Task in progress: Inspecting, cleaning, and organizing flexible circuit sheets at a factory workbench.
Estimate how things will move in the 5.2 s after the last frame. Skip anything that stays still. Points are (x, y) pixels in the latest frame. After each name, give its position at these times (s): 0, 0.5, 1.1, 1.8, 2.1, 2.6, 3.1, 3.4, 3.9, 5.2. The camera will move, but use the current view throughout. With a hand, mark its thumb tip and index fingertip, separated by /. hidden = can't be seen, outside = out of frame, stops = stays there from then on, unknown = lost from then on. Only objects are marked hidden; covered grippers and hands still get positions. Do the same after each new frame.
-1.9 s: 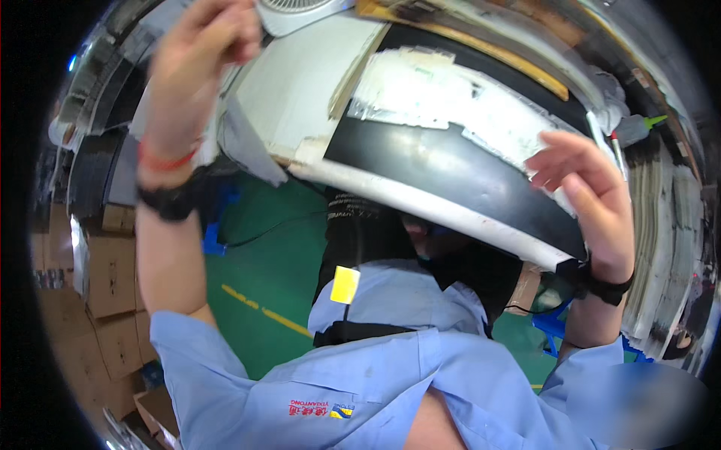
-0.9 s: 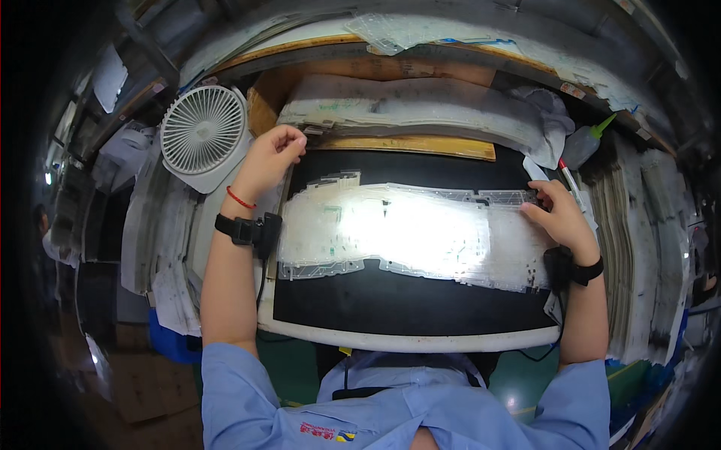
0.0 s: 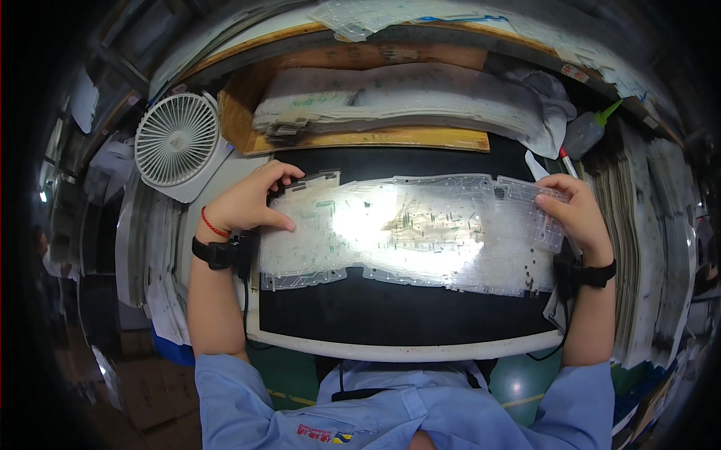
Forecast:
transparent flexible circuit sheet: (417, 209) (418, 204) (416, 175) (417, 156) (415, 156) (420, 168) (418, 162) (415, 174) (415, 170) (418, 154)
left hand: (293, 232)/(301, 177) (280, 173)/(282, 177) (269, 169)/(275, 173) (259, 147)/(265, 153) (258, 147)/(263, 154) (258, 146)/(261, 152) (260, 150)/(260, 151) (260, 150)/(260, 152) (257, 151)/(260, 152) (259, 151)/(270, 139)
right hand: (538, 200)/(536, 189) (558, 197)/(552, 163) (565, 182)/(554, 181) (561, 170)/(553, 173) (555, 170)/(549, 177) (555, 169)/(547, 175) (553, 170)/(547, 178) (550, 190)/(546, 159) (542, 191)/(538, 163) (571, 179)/(561, 162)

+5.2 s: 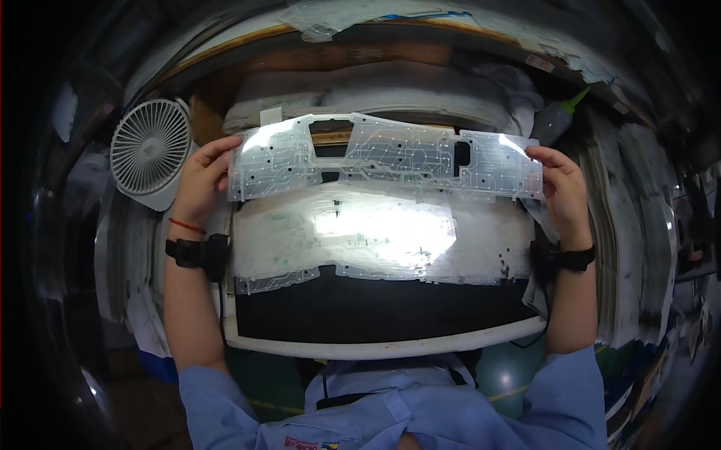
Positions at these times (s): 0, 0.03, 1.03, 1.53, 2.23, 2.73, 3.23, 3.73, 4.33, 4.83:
transparent flexible circuit sheet: (385, 151) (386, 150) (393, 153) (388, 133) (387, 139) (389, 138) (383, 148) (381, 143) (358, 190) (374, 217)
left hand: (230, 155)/(240, 142) (231, 155)/(241, 142) (224, 154)/(228, 138) (217, 142)/(227, 143) (221, 140)/(233, 142) (221, 142)/(224, 146) (223, 141)/(232, 142) (227, 147)/(231, 153) (187, 156)/(190, 163) (244, 205)/(250, 187)
right hand: (541, 166)/(530, 150) (541, 166)/(530, 150) (533, 165)/(525, 149) (533, 158)/(522, 156) (535, 157)/(524, 154) (532, 158)/(523, 155) (524, 164)/(520, 152) (530, 160)/(525, 148) (508, 199)/(500, 169) (476, 208)/(471, 203)

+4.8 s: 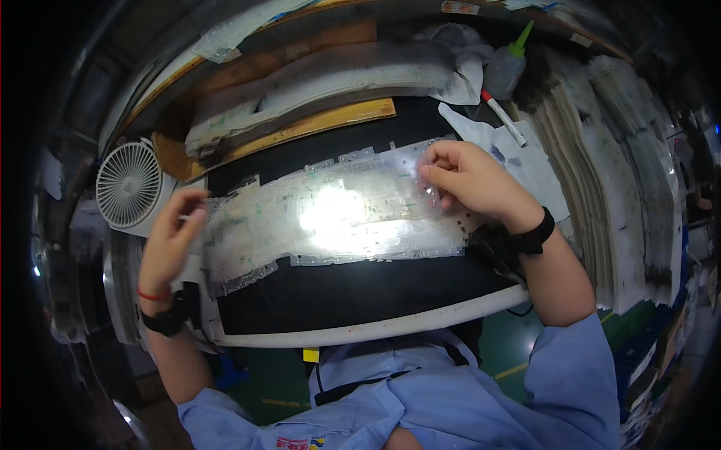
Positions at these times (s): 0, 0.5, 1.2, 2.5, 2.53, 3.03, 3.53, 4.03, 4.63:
left hand: (206, 217)/(210, 200) (371, 240)/(362, 187) (404, 292)/(415, 235) (397, 280)/(408, 242) (394, 266)/(401, 225) (402, 337)/(428, 289) (346, 378)/(380, 344) (180, 232)/(187, 223) (203, 272)/(209, 267)
right hand: (424, 176)/(422, 172) (431, 174)/(427, 166) (429, 176)/(427, 166) (429, 178)/(426, 169) (430, 178)/(427, 170) (427, 179)/(423, 168) (432, 179)/(428, 168) (435, 165)/(431, 152) (444, 149)/(437, 141)

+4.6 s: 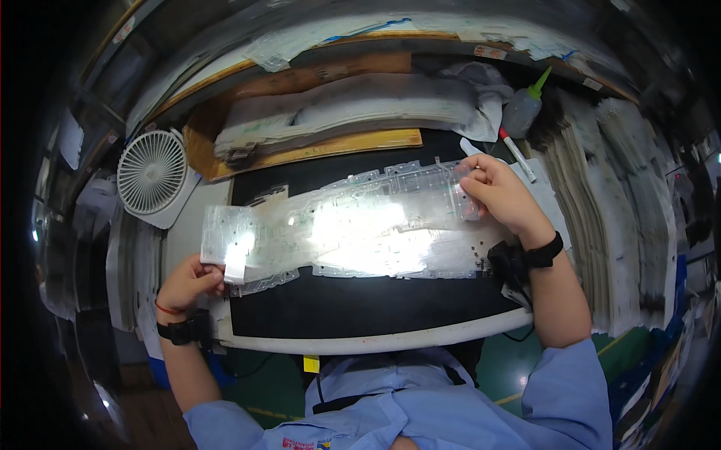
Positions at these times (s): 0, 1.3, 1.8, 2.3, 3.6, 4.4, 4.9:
transparent flexible circuit sheet: (340, 216) (345, 92) hidden hidden hidden hidden hidden
transparent flexible circuit sheet: hidden (359, 222) (359, 222) (359, 222) (351, 215) (352, 185) (355, 184)
left hand: (217, 271)/(224, 268) (208, 131)/(219, 134) (207, 164)/(218, 158) (227, 192)/(233, 186) (226, 187)/(229, 198) (219, 181)/(224, 170) (215, 185)/(223, 177)
right hand: (463, 181)/(457, 172) (520, 118)/(506, 108) (479, 153)/(473, 149) (473, 175)/(473, 159) (475, 184)/(477, 184) (487, 164)/(482, 147) (492, 159)/(478, 151)

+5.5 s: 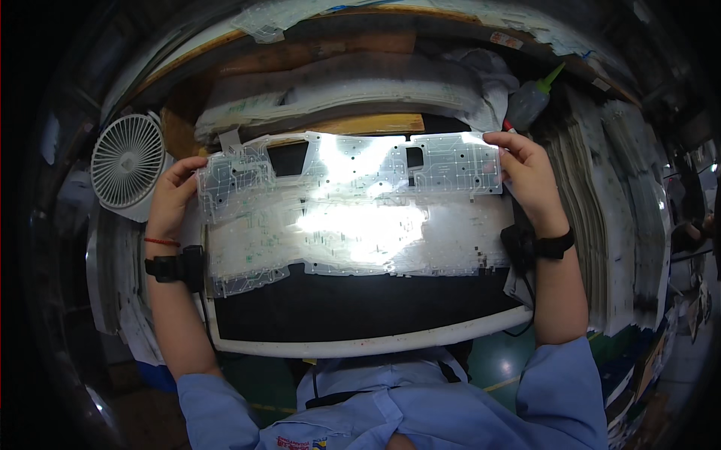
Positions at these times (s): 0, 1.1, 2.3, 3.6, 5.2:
transparent flexible circuit sheet: (349, 168) (348, 161) (347, 240) (374, 244) (374, 244)
stained white wiping cloth: hidden hidden (505, 166) (450, 238) (369, 390)
left hand: (199, 175)/(205, 162) (196, 172)/(201, 157) (190, 203)/(199, 183) (339, 301)/(367, 258) (331, 298)/(364, 260)
right hand: (499, 153)/(483, 139) (502, 150)/(490, 137) (507, 167)/(512, 156) (421, 301)/(409, 273) (414, 404)/(411, 394)

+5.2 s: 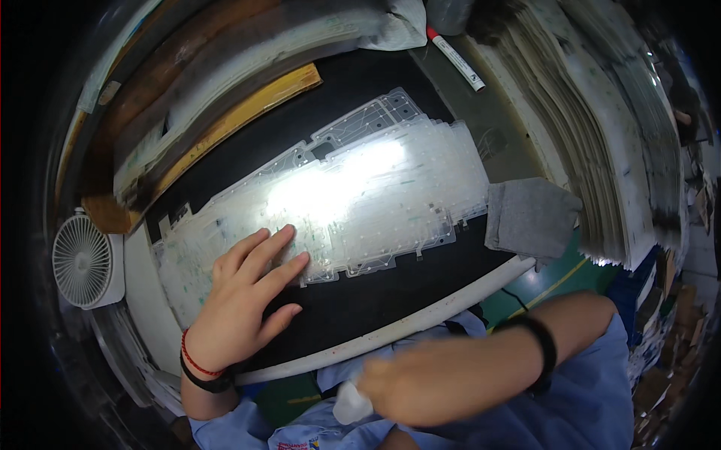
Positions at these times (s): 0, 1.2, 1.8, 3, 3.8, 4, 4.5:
transparent flexible circuit sheet: (315, 238) (276, 270) (289, 277) (289, 277) (282, 262) (283, 259) (280, 255)
stained white wiping cloth: (354, 402) (349, 309) (309, 396) (316, 403) (494, 268) (450, 243) (394, 282)
left hand: (287, 314)/(302, 262) (269, 301)/(280, 266) (226, 258)/(240, 223) (221, 227)/(238, 212) (280, 294)/(261, 230) stops
right hand: (406, 405)/(401, 394) (403, 333)/(375, 317) (354, 404)/(349, 398) (349, 423)/(347, 422) (546, 312)/(516, 290) (478, 301)/(449, 285) (439, 340)/(406, 337)

